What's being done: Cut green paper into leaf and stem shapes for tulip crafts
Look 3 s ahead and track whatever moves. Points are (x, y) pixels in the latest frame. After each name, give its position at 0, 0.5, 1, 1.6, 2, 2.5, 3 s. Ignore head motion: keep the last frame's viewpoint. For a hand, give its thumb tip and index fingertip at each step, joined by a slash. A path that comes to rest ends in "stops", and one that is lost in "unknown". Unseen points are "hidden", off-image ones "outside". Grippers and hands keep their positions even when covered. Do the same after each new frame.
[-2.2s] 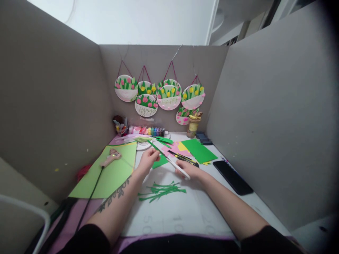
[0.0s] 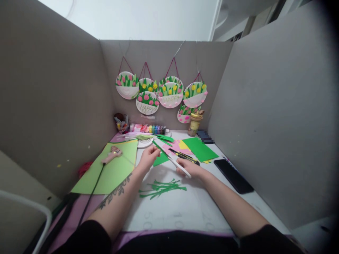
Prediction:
narrow folded green paper strip: (159, 147) (160, 147) (161, 150) (162, 151) (162, 151) (163, 153) (165, 155)

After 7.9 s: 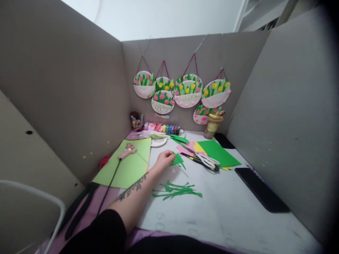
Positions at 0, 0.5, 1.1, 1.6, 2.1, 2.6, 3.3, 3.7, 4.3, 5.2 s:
narrow folded green paper strip: (180, 160) (180, 160) (183, 159) (184, 160) (183, 160) (182, 159) (182, 159) (183, 160) (188, 156) (184, 158)
left hand: (175, 156)/(174, 158) (176, 157)/(174, 159) (179, 154)/(176, 157) (187, 159)/(185, 161) (188, 161)/(186, 162) (184, 159)/(179, 163) (184, 158)/(180, 161) (183, 158)/(178, 162) (177, 152)/(172, 157) (188, 159)/(184, 165)

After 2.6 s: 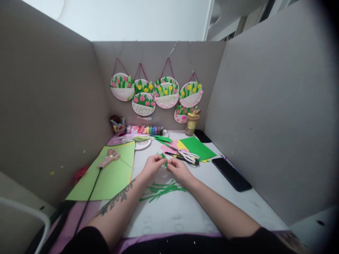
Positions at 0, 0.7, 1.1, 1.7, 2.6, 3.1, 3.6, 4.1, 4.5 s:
left hand: (167, 159)/(162, 164) (166, 159)/(163, 162) (165, 159)/(161, 163) (160, 154)/(155, 159) (170, 159)/(167, 165) (170, 159)/(169, 163) stops
right hand: (167, 166)/(168, 167) (168, 165)/(170, 167) (169, 164)/(170, 166) (172, 158)/(172, 159) (169, 163)/(168, 164) (170, 162)/(168, 162) (175, 159)/(172, 159) (173, 160)/(175, 162) (169, 164)/(170, 166)

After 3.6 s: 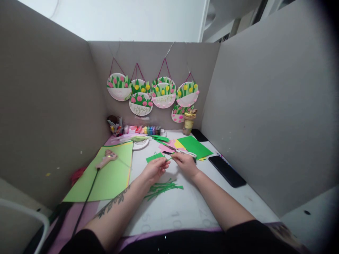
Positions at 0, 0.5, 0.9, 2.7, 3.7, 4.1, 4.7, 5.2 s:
left hand: (168, 158)/(167, 161) (169, 160)/(165, 158) (167, 160)/(165, 161) (153, 149)/(152, 152) (148, 165)/(150, 166) (152, 164)/(154, 165) stops
right hand: (173, 158)/(170, 158) (171, 159)/(173, 161) (167, 163)/(168, 165) unknown

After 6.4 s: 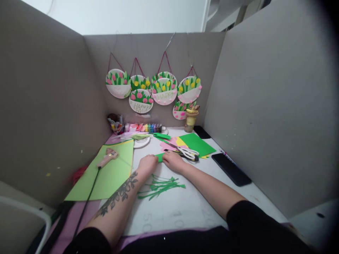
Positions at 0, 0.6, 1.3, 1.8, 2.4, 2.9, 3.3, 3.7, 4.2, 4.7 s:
left hand: (156, 161)/(156, 163) (155, 160)/(153, 162) (153, 161)/(152, 161) (157, 163)/(160, 163) (155, 164)/(155, 166) (145, 163)/(147, 164) (155, 164)/(156, 166) (154, 162)/(156, 164) (156, 161)/(157, 163) (154, 161)/(155, 163)
right hand: (164, 160)/(164, 161) (167, 158)/(167, 160) (167, 157)/(167, 158) (171, 157)/(168, 157) (169, 162)/(168, 163) (171, 158)/(168, 158) (164, 164)/(165, 165) (164, 162)/(163, 163) (163, 159)/(164, 161) (166, 156)/(166, 158)

